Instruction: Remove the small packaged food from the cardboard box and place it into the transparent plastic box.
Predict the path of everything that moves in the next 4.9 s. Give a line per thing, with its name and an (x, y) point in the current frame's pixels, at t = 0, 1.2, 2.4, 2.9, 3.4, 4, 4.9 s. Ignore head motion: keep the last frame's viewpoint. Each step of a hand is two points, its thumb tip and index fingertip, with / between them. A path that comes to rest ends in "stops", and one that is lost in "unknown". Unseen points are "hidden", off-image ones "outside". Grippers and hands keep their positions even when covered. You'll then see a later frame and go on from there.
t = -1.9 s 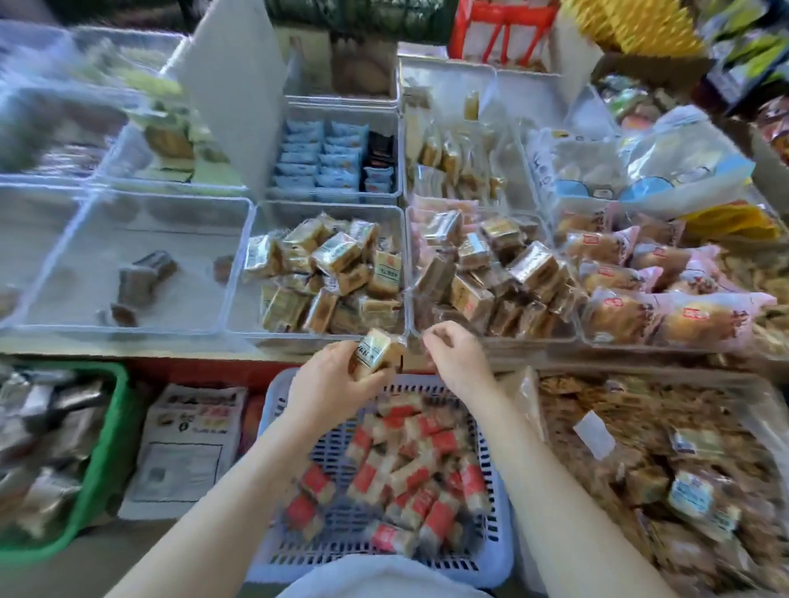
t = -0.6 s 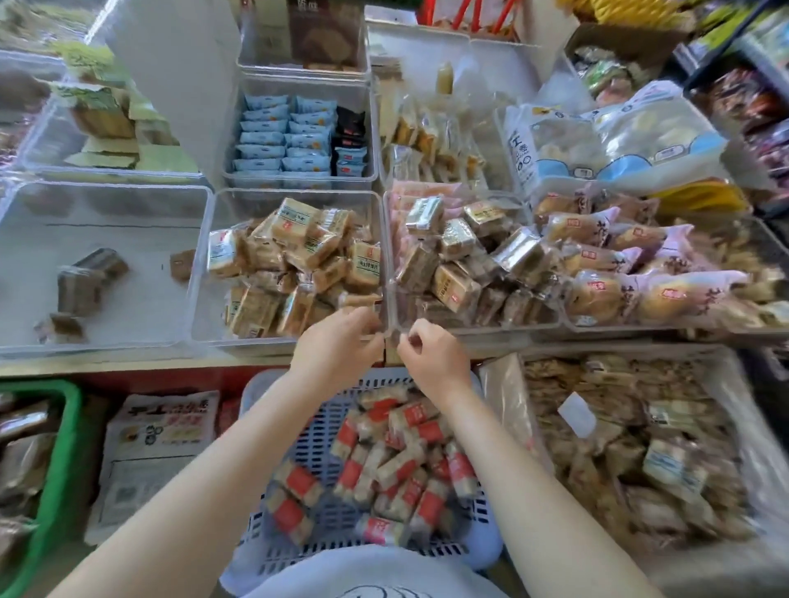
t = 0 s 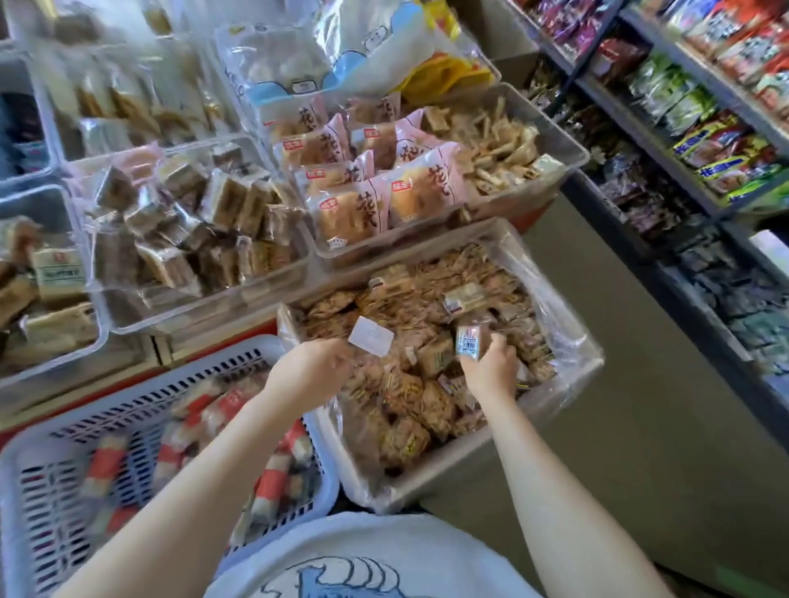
yellow cake packet with teal label: (470, 342) (73, 398) outside stops
yellow cake packet with teal label: (437, 365) (437, 365) (437, 365) (487, 342) (474, 327) (126, 373) (35, 222)
left hand: (343, 358)/(350, 355) (47, 399)/(38, 395) (113, 410)/(119, 411) (374, 352)/(376, 356) (392, 353)/(388, 328) (140, 381)/(141, 379) (60, 251)/(54, 242)
right hand: (466, 356)/(491, 340) (124, 355)/(133, 333) (130, 365)/(135, 366) (478, 355)/(500, 338) (458, 339)/(483, 320) (139, 328)/(162, 356) (74, 349)/(98, 316)

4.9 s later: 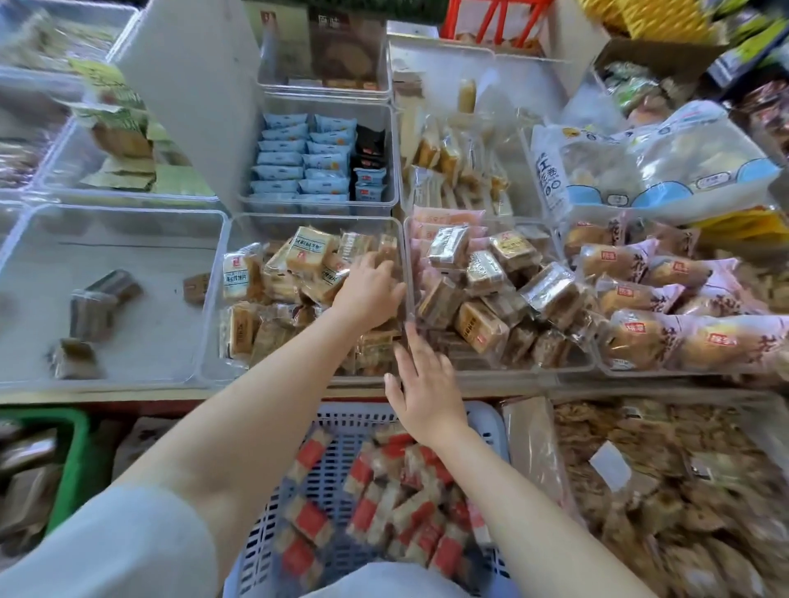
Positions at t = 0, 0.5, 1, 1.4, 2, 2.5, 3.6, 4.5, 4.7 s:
yellow cake packet with teal label: hidden hidden (660, 505) (663, 508) (529, 444) (301, 334) (320, 230) stops
yellow cake packet with teal label: (718, 469) (718, 469) (718, 469) (718, 469) (718, 469) (718, 469) (718, 469) (703, 466) (682, 487)
left hand: (401, 283)/(388, 269) (389, 359)/(390, 359) (595, 477)/(589, 477) (614, 491)/(609, 491) (562, 478)/(548, 418) (307, 340)/(290, 318) (471, 438)/(467, 436) (640, 482)/(645, 487) (662, 485)/(661, 483)
right hand: (388, 373)/(398, 345) (422, 381)/(413, 370) (663, 512)/(680, 496) (653, 511)/(674, 497) (555, 428)/(527, 424) (381, 370)/(388, 337) (533, 413)/(521, 416) (704, 471)/(704, 464) (703, 488)/(668, 477)

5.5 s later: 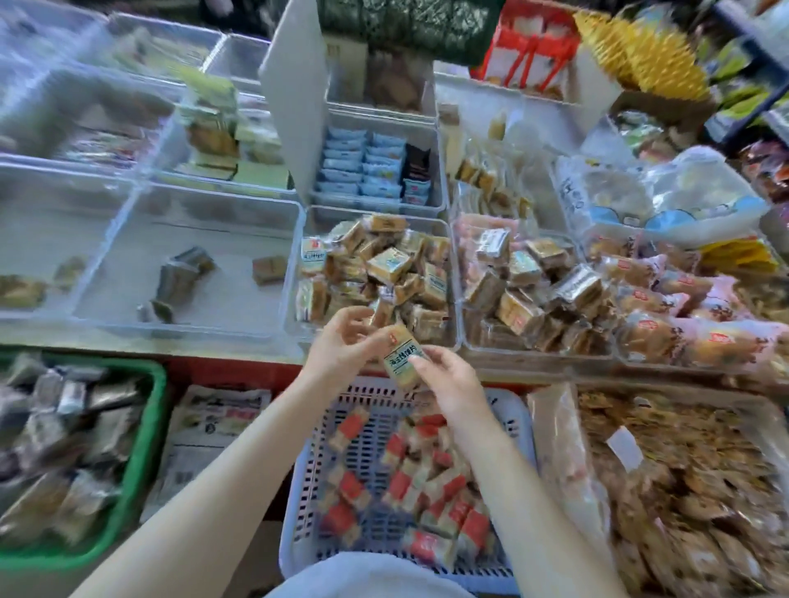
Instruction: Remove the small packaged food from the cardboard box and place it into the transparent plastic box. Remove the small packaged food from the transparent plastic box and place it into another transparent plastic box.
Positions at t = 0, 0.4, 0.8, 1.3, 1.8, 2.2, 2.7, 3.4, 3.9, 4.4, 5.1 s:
yellow cake packet with teal label: (402, 358) (434, 255) (414, 245) (420, 250) stops
brown cake packet: (519, 314) (519, 314) (519, 314) (519, 314) (518, 311) (525, 314) (419, 337) (196, 286) (203, 302) (210, 316) (210, 316)
brown cake packet: hidden hidden hidden hidden hidden hidden (524, 329) hidden hidden (505, 330) (441, 310)
left hand: (388, 336)/(375, 316) (357, 324)/(326, 280) (358, 326)/(326, 279) (359, 328)/(325, 275) (426, 365)/(423, 367) (442, 357)/(445, 358) (425, 331)/(419, 335) (176, 289)/(170, 276) (218, 284)/(227, 283) (385, 343)/(393, 347) (413, 348)/(398, 303)
right hand: (411, 353)/(410, 351) (444, 253)/(447, 236) (395, 270)/(411, 250) (406, 314)/(400, 314) (534, 326)/(549, 315) (537, 315)/(547, 322) (440, 313)/(430, 328) (253, 357)/(262, 312) (260, 342)/(261, 317) (501, 326)/(510, 318) (472, 311)/(467, 298)

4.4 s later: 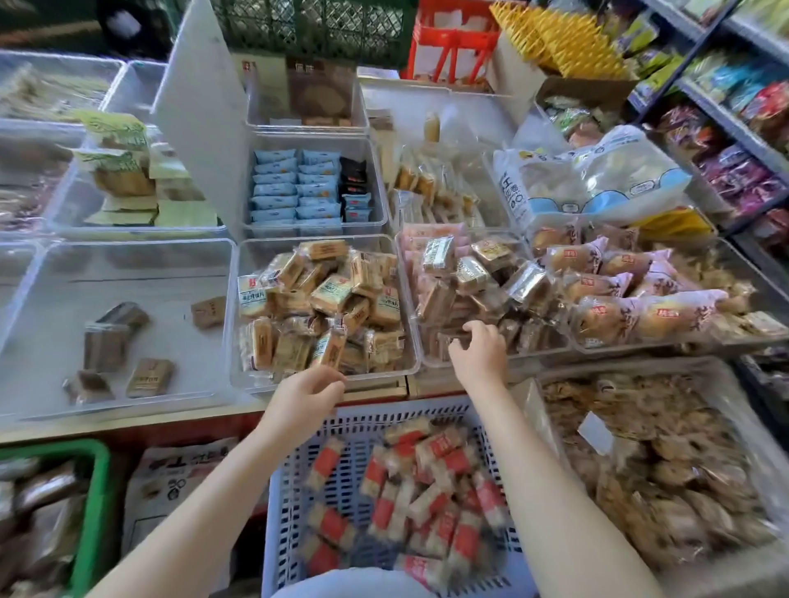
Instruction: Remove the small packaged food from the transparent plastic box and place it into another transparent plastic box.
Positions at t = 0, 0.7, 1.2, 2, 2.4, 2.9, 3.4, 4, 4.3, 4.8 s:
brown cake packet: (464, 338) (393, 334) (228, 358) (200, 371) stops
brown cake packet: hidden hidden hidden hidden (453, 338) (324, 338) (169, 345) (205, 326) stops
left hand: (338, 382)/(347, 384) (366, 385)/(344, 339) (219, 380)/(215, 339) (317, 367)/(312, 345) (351, 380)/(352, 363) (343, 342)/(332, 312) (163, 358)/(155, 329) (221, 350)/(234, 350) (343, 339)/(347, 342) (395, 340)/(389, 324)
right hand: (457, 338)/(466, 327) (421, 334)/(416, 320) (308, 366)/(316, 334) (415, 339)/(417, 325) (439, 334)/(468, 327) (330, 309)/(330, 331) (210, 384)/(210, 350) (287, 336)/(284, 314) (455, 294)/(466, 276) (475, 287)/(491, 274)

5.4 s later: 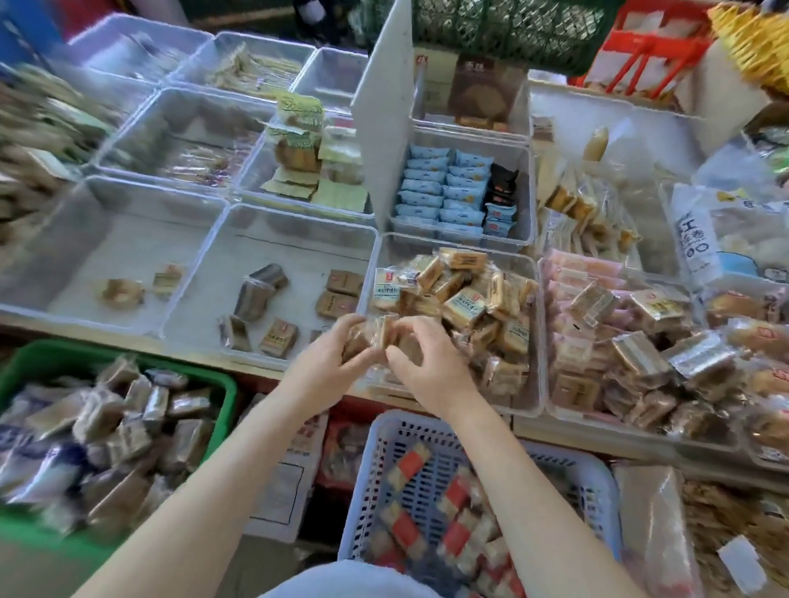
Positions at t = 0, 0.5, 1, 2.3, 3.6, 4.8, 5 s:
brown cake packet: (370, 335) (285, 321) (291, 299) stops
brown cake packet: (641, 356) (641, 356) (641, 356) hidden (678, 349) (294, 329) (270, 333)
left hand: (379, 346)/(366, 318) (296, 327)/(291, 300) (443, 360)/(444, 339) (328, 343)/(318, 303) (534, 401)/(534, 376) (302, 322)/(294, 312) (437, 367)/(437, 353)
right hand: (389, 348)/(389, 329) (334, 360)/(338, 337) (540, 377)/(538, 371) (381, 354)/(377, 353) (674, 372)/(711, 340) (414, 378)/(423, 347) (512, 389)/(514, 376)

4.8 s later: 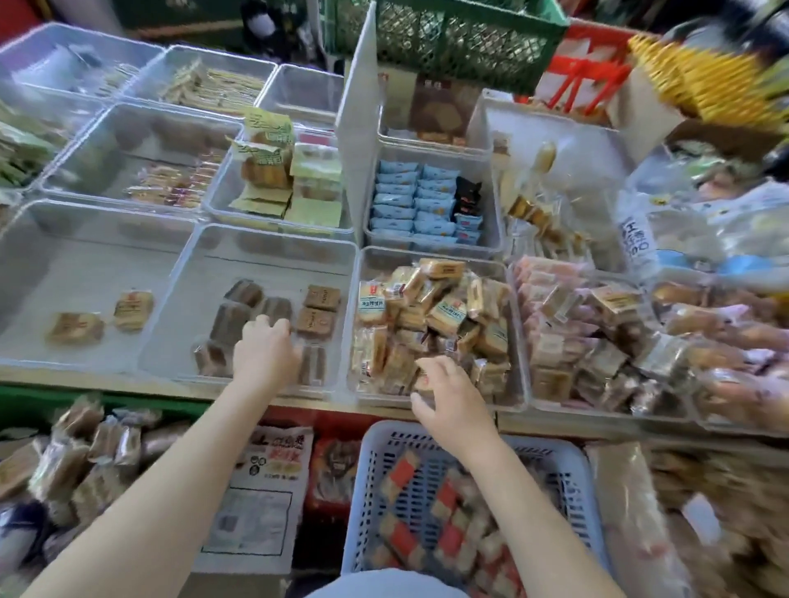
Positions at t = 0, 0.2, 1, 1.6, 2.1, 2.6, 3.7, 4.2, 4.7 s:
brown cake packet: (279, 349) (253, 356) (253, 356) (253, 356) (253, 356) (253, 356) (253, 356) hidden hidden
brown cake packet: (604, 360) (604, 360) (597, 365) (573, 350) (301, 350) (300, 318) stops
brown cake packet: (551, 383) (551, 383) (551, 383) (551, 383) (551, 383) (551, 383) (519, 384) (285, 344) (266, 336)
left hand: (293, 342)/(282, 332) (435, 374)/(432, 361) (503, 407)/(502, 390) (473, 400)/(467, 355) (309, 366)/(280, 351) (317, 332)/(306, 328) (512, 388)/(484, 363) (290, 348)/(281, 328) (311, 344)/(300, 319)
right hand: (413, 387)/(417, 356) (503, 388)/(503, 376) (592, 375)/(598, 346) (592, 347)/(603, 335) (356, 376)/(356, 350) (363, 383)/(358, 356) (532, 381)/(534, 373) (374, 397)/(368, 362) (378, 406)/(368, 366)

